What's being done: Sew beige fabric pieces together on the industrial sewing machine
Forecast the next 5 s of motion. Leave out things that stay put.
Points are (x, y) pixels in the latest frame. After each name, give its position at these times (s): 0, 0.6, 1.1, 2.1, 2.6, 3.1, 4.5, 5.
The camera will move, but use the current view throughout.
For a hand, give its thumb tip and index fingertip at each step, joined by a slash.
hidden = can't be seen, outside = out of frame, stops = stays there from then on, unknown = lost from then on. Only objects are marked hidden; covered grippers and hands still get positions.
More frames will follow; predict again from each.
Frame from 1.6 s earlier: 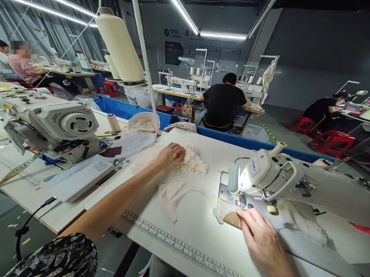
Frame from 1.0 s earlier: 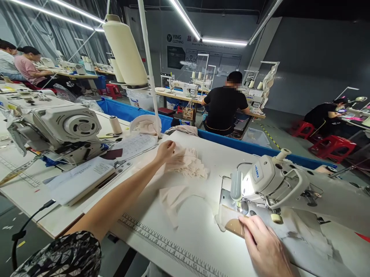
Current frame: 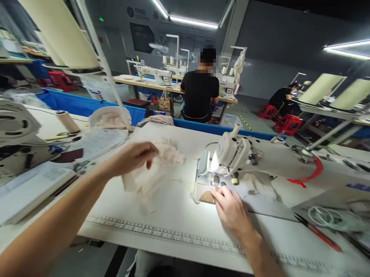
sheer beige fabric strip with white end panel: (171, 183) (160, 175) (161, 172) (160, 173) (159, 172) (159, 172) (159, 172) (150, 274)
sheer beige fabric strip: (142, 178) (177, 202) (186, 203) (190, 200) (188, 193) (188, 194) (181, 186) (120, 205)
left hand: (160, 155)/(159, 160) (206, 186)/(202, 189) (208, 185)/(205, 186) unknown
right hand: (218, 198)/(210, 194) (215, 200)/(207, 195) (218, 201)/(209, 194) (216, 199)/(211, 193) (225, 192)/(216, 184) (227, 191)/(218, 185) (201, 198)/(198, 187) outside

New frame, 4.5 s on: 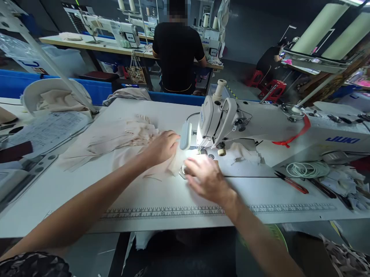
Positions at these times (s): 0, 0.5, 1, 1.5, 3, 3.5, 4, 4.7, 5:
sheer beige fabric strip with white end panel: (130, 156) (139, 254) (156, 239) hidden hidden hidden hidden hidden hidden
sheer beige fabric strip: (165, 165) (91, 199) hidden hidden hidden hidden hidden hidden hidden
small white fabric panel: hidden hidden hidden (239, 154) (199, 167) (189, 171) stops
sheer beige fabric strip: hidden hidden hidden hidden hidden hidden hidden (113, 154) (120, 146)
left hand: (177, 145)/(179, 147) (99, 246)/(92, 256) unknown
right hand: (187, 174)/(183, 164) (181, 271)/outside (188, 220)/(189, 225) (256, 155)/(250, 155) (247, 158)/(242, 156) (250, 156)/(246, 151) (249, 156)/(246, 152) (248, 156)/(245, 153) (252, 155)/(248, 152)

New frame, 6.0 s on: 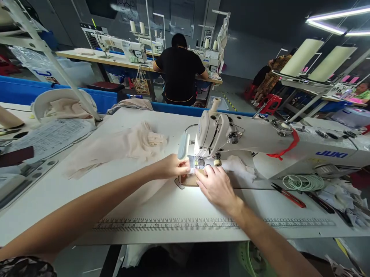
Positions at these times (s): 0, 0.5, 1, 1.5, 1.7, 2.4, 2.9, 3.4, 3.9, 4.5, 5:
small white fabric panel: (190, 181) (190, 180) (191, 180) (191, 180) (195, 177) (196, 167) (195, 166) (196, 165) (184, 168) (180, 175) (178, 185)
sheer beige fabric strip: (159, 183) (161, 183) (164, 184) (167, 185) (170, 186) (169, 180) (169, 179) (172, 176) (163, 178) (157, 193) (130, 200)
right hand: (197, 180)/(195, 171) (202, 178)/(199, 172) (204, 177)/(199, 173) (200, 178)/(195, 173) (199, 179)/(196, 175) (210, 170)/(205, 167) (212, 160)/(211, 167) (210, 161)/(210, 169) (205, 169)/(203, 175) (182, 181)/(187, 174) (186, 181)/(186, 188)

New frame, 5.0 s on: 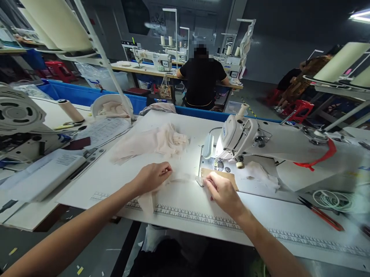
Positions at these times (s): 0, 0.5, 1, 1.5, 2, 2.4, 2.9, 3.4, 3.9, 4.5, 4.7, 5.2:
small white fabric panel: (198, 182) (210, 181) (210, 182) (212, 181) (212, 181) (211, 181) (210, 179) (207, 178) (211, 179) stops
sheer beige fabric strip: (159, 189) (161, 162) stops
sheer beige fabric strip: hidden hidden hidden hidden hidden (152, 156) (114, 130) (157, 174) (198, 192) (190, 191) stops
left hand: (172, 172)/(169, 175) (167, 151)/(170, 150) (164, 149)/(164, 151) (138, 110)/(138, 114) (151, 123)/(155, 117) (164, 155)/(163, 158) (104, 99)/(95, 107) (174, 164)/(169, 166) (219, 173)/(211, 175) (211, 173)/(208, 175) stops
right hand: (207, 179)/(207, 186) (221, 179)/(220, 179) (224, 181)/(220, 176) (224, 180)/(220, 175) (224, 180)/(220, 175) (224, 180)/(219, 175) (227, 178)/(222, 175) (223, 189)/(212, 182) (215, 189)/(208, 179) (226, 188)/(214, 178) (228, 184)/(219, 181) (225, 185)/(215, 177)

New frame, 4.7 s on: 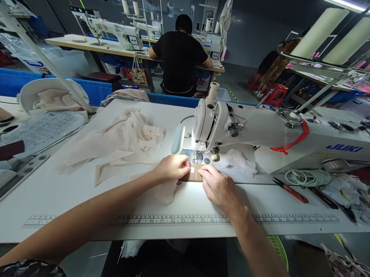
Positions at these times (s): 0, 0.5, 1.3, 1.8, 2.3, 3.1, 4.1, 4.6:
small white fabric panel: (190, 174) (189, 174) (190, 171) (192, 163) (192, 162) (192, 159) outside hidden
sheer beige fabric strip: (120, 168) (120, 168) (120, 168) (120, 168) (120, 168) (120, 168) (27, 244) hidden
sheer beige fabric strip: (165, 192) (164, 191) (162, 180) (151, 174) (150, 172) (149, 171) outside hidden
left hand: (188, 168)/(186, 171) (189, 168)/(187, 171) (187, 183)/(191, 175) (190, 174)/(188, 172) (191, 174)/(189, 172) (190, 168)/(191, 168) outside/(82, 274) unknown
right hand: (207, 177)/(198, 175) (204, 179)/(193, 171) (205, 175)/(195, 168) (212, 170)/(202, 161) (209, 164)/(205, 163) (209, 155)/(213, 168) (175, 263)/(174, 268) (188, 260)/(184, 255)

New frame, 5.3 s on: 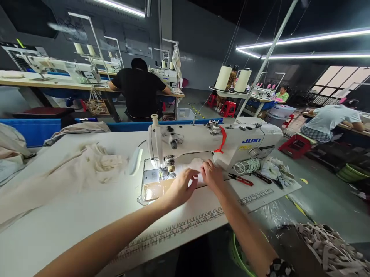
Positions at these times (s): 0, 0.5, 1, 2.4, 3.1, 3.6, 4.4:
small white fabric panel: (195, 165) (198, 165) (174, 185) (148, 193) (153, 193) (152, 194) (156, 189)
sheer beige fabric strip: hidden hidden hidden (73, 210) (126, 210) (124, 211) (127, 210)
left hand: (194, 179)/(199, 175) (194, 169)/(194, 167) (167, 185)/(164, 191) (119, 185)/(116, 187) (151, 186)/(150, 190) (151, 185)/(150, 190) (152, 197)/(159, 190)
right hand: (202, 168)/(201, 168) (202, 170)/(202, 172) (203, 165)/(201, 163) (150, 202)/(153, 196) (156, 200)/(156, 195) (163, 190)/(156, 185) (164, 189)/(159, 186)

